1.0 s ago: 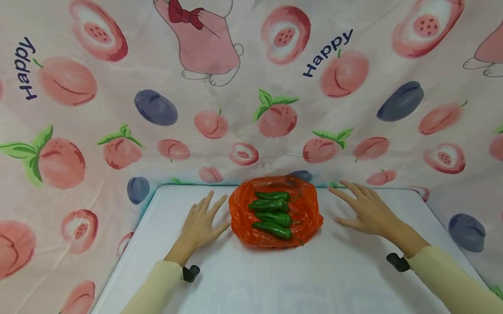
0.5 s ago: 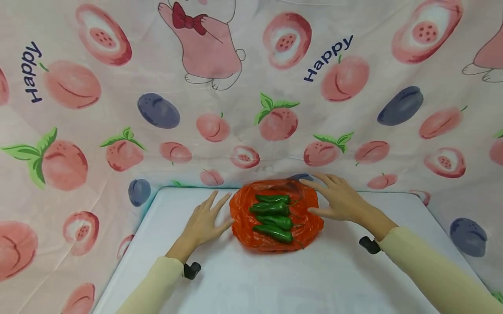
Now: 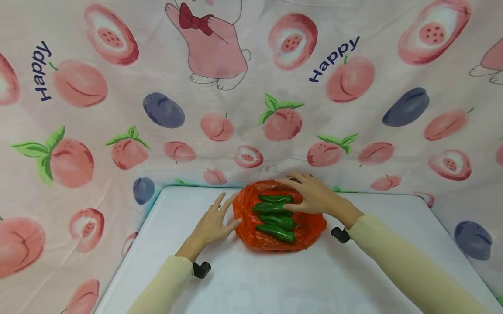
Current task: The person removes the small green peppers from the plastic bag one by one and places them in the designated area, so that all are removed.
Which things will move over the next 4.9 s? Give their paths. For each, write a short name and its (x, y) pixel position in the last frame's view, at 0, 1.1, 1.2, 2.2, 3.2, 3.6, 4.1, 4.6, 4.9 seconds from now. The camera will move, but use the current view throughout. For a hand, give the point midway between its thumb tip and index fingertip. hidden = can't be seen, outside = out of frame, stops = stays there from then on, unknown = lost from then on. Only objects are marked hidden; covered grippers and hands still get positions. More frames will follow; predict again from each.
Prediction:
plump green pepper: (273, 208) (270, 206) (270, 207) (271, 209) (274, 205) (274, 199) (280, 192) (295, 189) (307, 187)
right hand: (282, 195) (264, 206) (265, 207) (268, 211) (271, 205) (272, 200) (278, 195) (293, 190) (305, 189)

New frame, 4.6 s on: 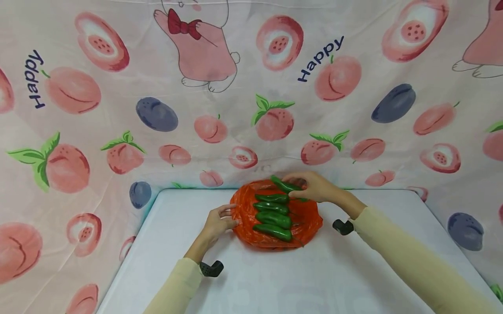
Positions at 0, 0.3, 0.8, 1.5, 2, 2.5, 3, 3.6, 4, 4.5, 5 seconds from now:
plump green pepper: (289, 188) (301, 185) (320, 187) (334, 189) (338, 195) (337, 202) (336, 206) (335, 207) (335, 207) (334, 208) (330, 208)
right hand: (287, 188) (299, 187) (318, 188) (331, 188) (333, 191) (330, 195) (328, 199) stops

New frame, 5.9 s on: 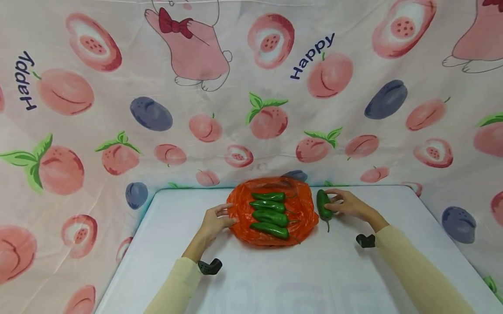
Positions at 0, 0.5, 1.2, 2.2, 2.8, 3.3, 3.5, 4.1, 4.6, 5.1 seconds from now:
right hand: (325, 200) (329, 199) (329, 193) (311, 192) (294, 199) (278, 209) (273, 213) (268, 223) (268, 228) (268, 231)

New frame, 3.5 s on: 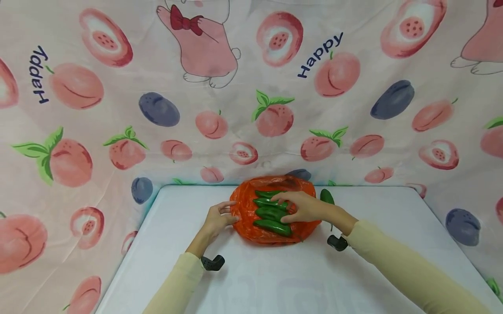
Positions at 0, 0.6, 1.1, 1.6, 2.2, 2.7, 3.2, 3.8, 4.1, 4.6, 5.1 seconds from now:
long tapered green pepper: (273, 227) (273, 227) (272, 226) (272, 226) (273, 226) (273, 224) (272, 214) (274, 208) (279, 203) (290, 197) (307, 192)
right hand: (277, 211) (272, 221) (271, 225) (271, 228) (271, 229) (271, 226) (271, 215) (272, 209) (277, 206) (289, 198) (308, 194)

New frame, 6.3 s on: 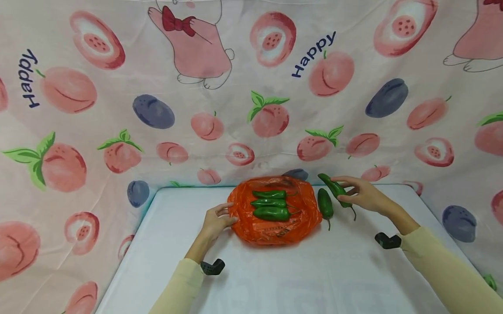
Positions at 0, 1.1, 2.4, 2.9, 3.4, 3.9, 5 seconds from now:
long tapered green pepper: (336, 189) (344, 196) (342, 202) (341, 202) (341, 202) (342, 206) (342, 206)
right hand: (335, 190) (341, 196) (339, 200) (338, 200) (337, 201) (340, 199) (343, 190)

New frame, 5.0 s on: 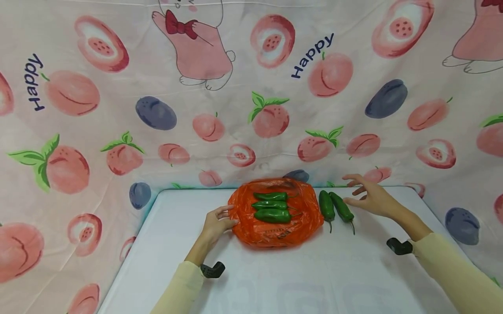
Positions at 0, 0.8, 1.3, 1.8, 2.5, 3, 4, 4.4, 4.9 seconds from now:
right hand: (343, 190) (335, 187) (319, 184) (302, 186) (281, 196) (273, 205) (271, 215) (270, 218) (271, 219)

